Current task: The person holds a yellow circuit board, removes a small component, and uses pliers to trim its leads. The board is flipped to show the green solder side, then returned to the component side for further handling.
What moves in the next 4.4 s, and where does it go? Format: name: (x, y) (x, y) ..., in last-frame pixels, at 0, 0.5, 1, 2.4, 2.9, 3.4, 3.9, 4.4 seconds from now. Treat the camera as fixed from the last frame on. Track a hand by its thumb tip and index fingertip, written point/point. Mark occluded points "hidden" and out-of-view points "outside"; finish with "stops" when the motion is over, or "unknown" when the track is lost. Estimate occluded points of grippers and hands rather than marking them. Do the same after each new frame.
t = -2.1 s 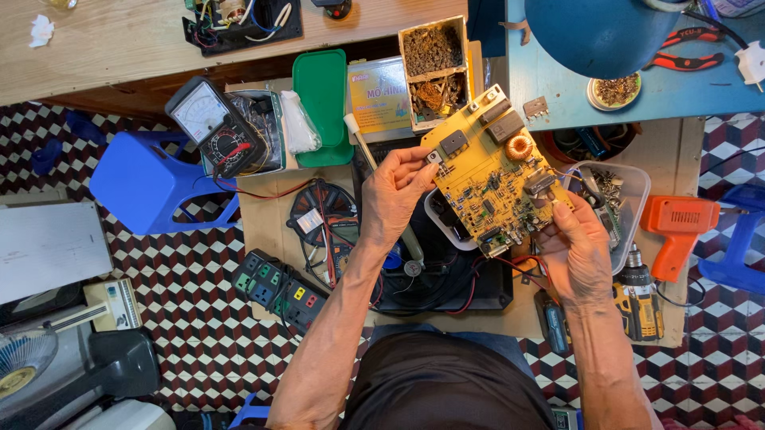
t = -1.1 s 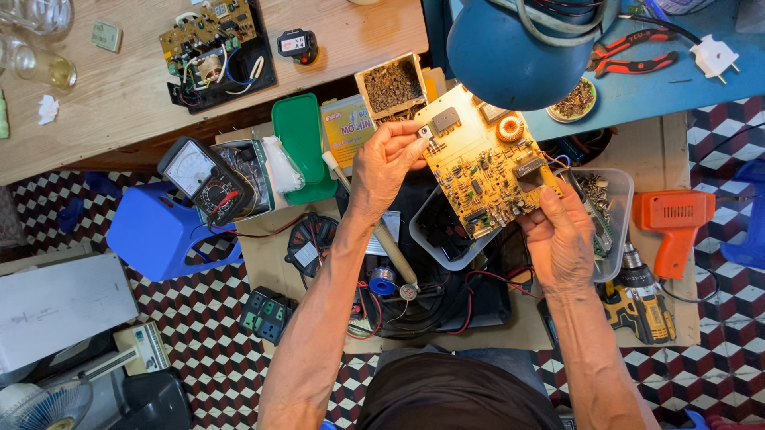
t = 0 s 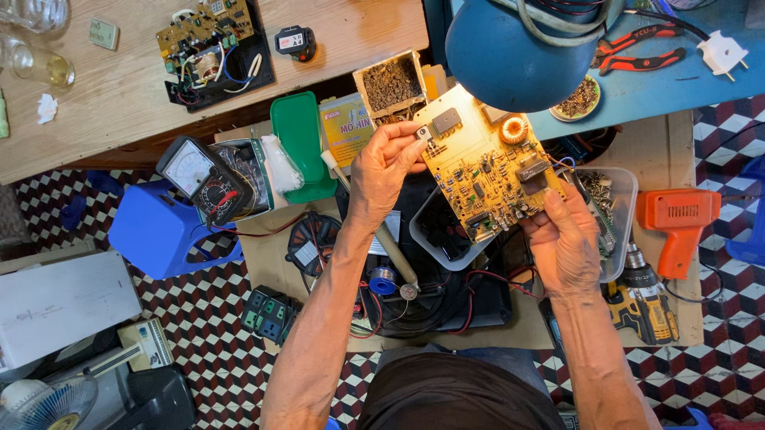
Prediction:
yellow circuit board: (488, 164) (486, 165) (484, 166) (477, 170) (472, 181) (471, 182) (470, 181) (479, 186)
small metal component: (423, 134) (423, 137) (421, 139) (411, 153) (408, 170) (408, 177) (409, 175) (418, 180)
left hand: (419, 144)/(418, 128) (418, 147)/(417, 130) (416, 150)/(415, 133) (408, 164)/(404, 147) (403, 182)/(401, 163) (403, 189)/(400, 171) (403, 187)/(398, 170) (413, 193)/(409, 176)
right hand: (553, 196)/(544, 175) (552, 196)/(542, 176) (551, 197)/(541, 177) (544, 206)/(537, 185) (542, 225)/(539, 204) stops

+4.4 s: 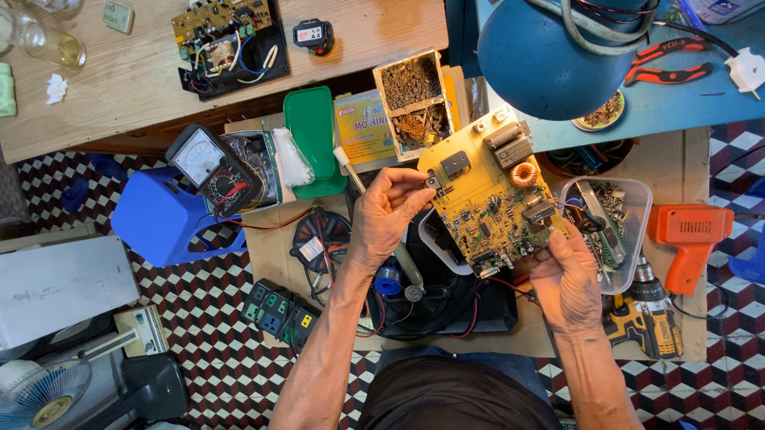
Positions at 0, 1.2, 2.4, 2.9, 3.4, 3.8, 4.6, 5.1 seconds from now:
left hand: (426, 195)/(422, 178) (428, 188)/(424, 170) (428, 179)/(425, 164) (430, 180)/(427, 167) (431, 181)/(427, 167) (434, 183)/(430, 169) (421, 187)/(417, 171) (421, 188)/(417, 172)

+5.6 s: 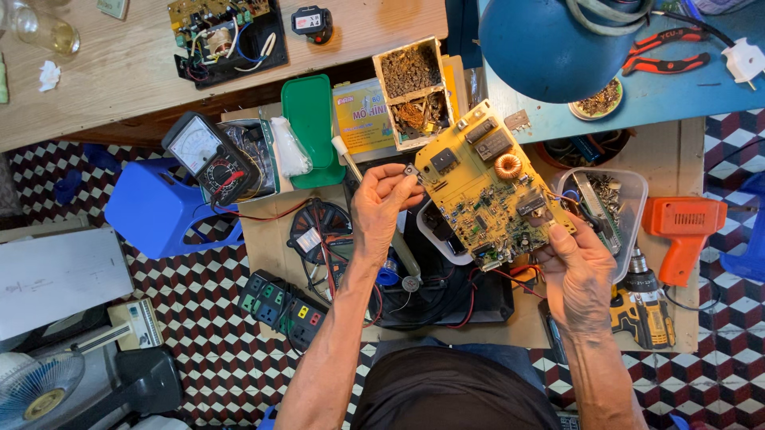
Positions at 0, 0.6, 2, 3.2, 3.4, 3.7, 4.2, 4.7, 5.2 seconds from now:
yellow circuit board: (493, 186) (473, 212) (452, 218) stops
small metal component: (411, 171) (388, 198) (485, 184) (480, 197) (479, 199) (483, 199) (487, 203) (496, 207) (502, 202)
left hand: (407, 181)/(402, 169) (385, 204)/(387, 184) (465, 179)/(471, 164) (462, 188)/(473, 172) (461, 187)/(471, 175) (464, 189)/(475, 174) (467, 195)/(481, 185) (475, 199)/(489, 194) (481, 224)/(494, 191)
right hand: (559, 229)/(552, 209) (524, 226)/(515, 215) (503, 182)/(495, 177) (497, 192)/(489, 191) (497, 194)/(487, 192) (500, 196)/(492, 193) (501, 202)/(493, 200) (511, 205)/(499, 203) (529, 198)/(517, 193)

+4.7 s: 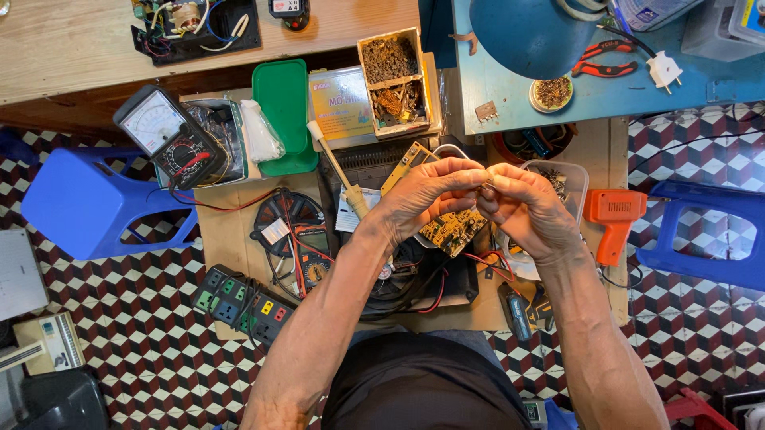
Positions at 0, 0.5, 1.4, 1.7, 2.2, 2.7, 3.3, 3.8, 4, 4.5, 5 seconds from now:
small metal component: (488, 182) (495, 175) (480, 174) (478, 173) (473, 175) (473, 174) (478, 169) (483, 170) (485, 167) (495, 166) (485, 167)
left hand: (472, 174)/(479, 172) (484, 191)/(490, 166) (466, 175)/(473, 168) (463, 172)/(474, 169) (468, 184)/(472, 174) (470, 183)/(473, 173) (473, 177)/(477, 167) (476, 182)/(479, 160) (477, 181)/(479, 160) (488, 185)/(489, 160) (474, 178)/(479, 155)
right hand: (501, 179)/(489, 179) (515, 173)/(502, 171) (507, 166)/(496, 158) (495, 166)/(485, 165) (487, 173)/(482, 170) (487, 173)/(483, 172) (484, 168)/(493, 169) (492, 175)/(502, 158) (491, 173)/(497, 164) (501, 168)/(506, 169) (497, 178)/(511, 159)

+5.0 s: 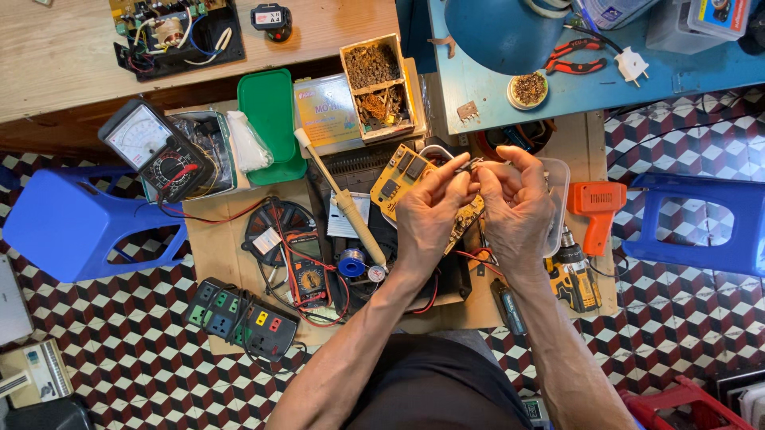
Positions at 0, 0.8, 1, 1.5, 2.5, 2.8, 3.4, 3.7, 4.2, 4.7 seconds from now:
small metal component: (473, 165) (472, 168) (474, 171) (463, 175) (467, 182) (462, 187) (422, 184) (437, 187) (444, 184) (435, 173)
red and black pliers: (563, 60) (563, 60) (563, 60) (563, 60) (563, 60) (563, 60) (563, 60) (551, 68) (546, 72) (608, 149)
left hand: (464, 176)/(467, 154) (468, 180)/(466, 158) (469, 183)/(469, 163) (454, 183)/(451, 160) (447, 182)/(455, 172) (443, 187)/(451, 176) (406, 191)/(419, 194) (427, 197)/(437, 196) (437, 193)/(443, 179) (422, 180)/(430, 169)
right hand: (486, 175)/(499, 156) (481, 171)/(484, 163) (487, 170)/(485, 163) (487, 177)/(479, 169) (491, 180)/(480, 177) (486, 182)/(473, 180) (579, 116)/(593, 89) (560, 79)/(555, 45) (550, 83)/(558, 59) (615, 137)/(590, 140)

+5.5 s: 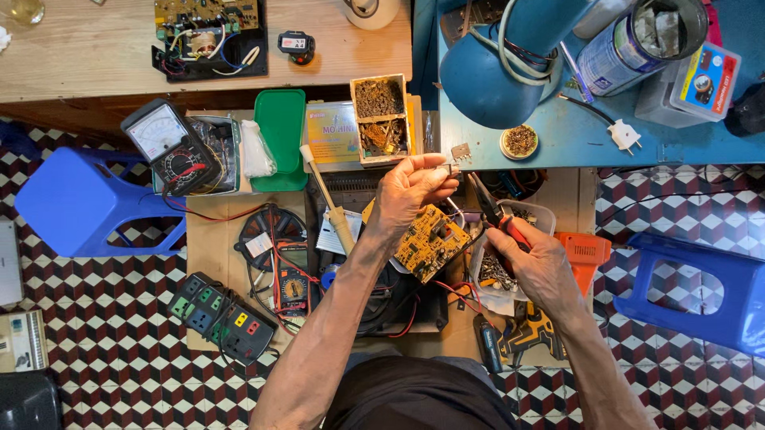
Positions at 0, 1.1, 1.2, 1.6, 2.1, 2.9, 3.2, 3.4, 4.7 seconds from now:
small metal component: (451, 168) (451, 182) (450, 182) (451, 183) (456, 185) (460, 185) stops
red and black pliers: (497, 217) (486, 222) (486, 222) (485, 223) (487, 228) (492, 230) (493, 231) (493, 232) (486, 234)
left hand: (440, 170)/(444, 158) (443, 172)/(450, 163) (443, 174)/(450, 164) (444, 173)/(450, 165) (447, 178)/(459, 172) (452, 178)/(462, 171) (451, 181)/(464, 175) (452, 181)/(462, 176) (457, 193)/(461, 177)
right hand: (493, 234)/(487, 230) (486, 238)/(487, 219) (485, 239)/(487, 219) (484, 239)/(488, 219) (477, 240)/(484, 231) (486, 244)/(486, 232) (487, 246)/(489, 237) (487, 246)/(490, 237) (486, 247)/(470, 257)

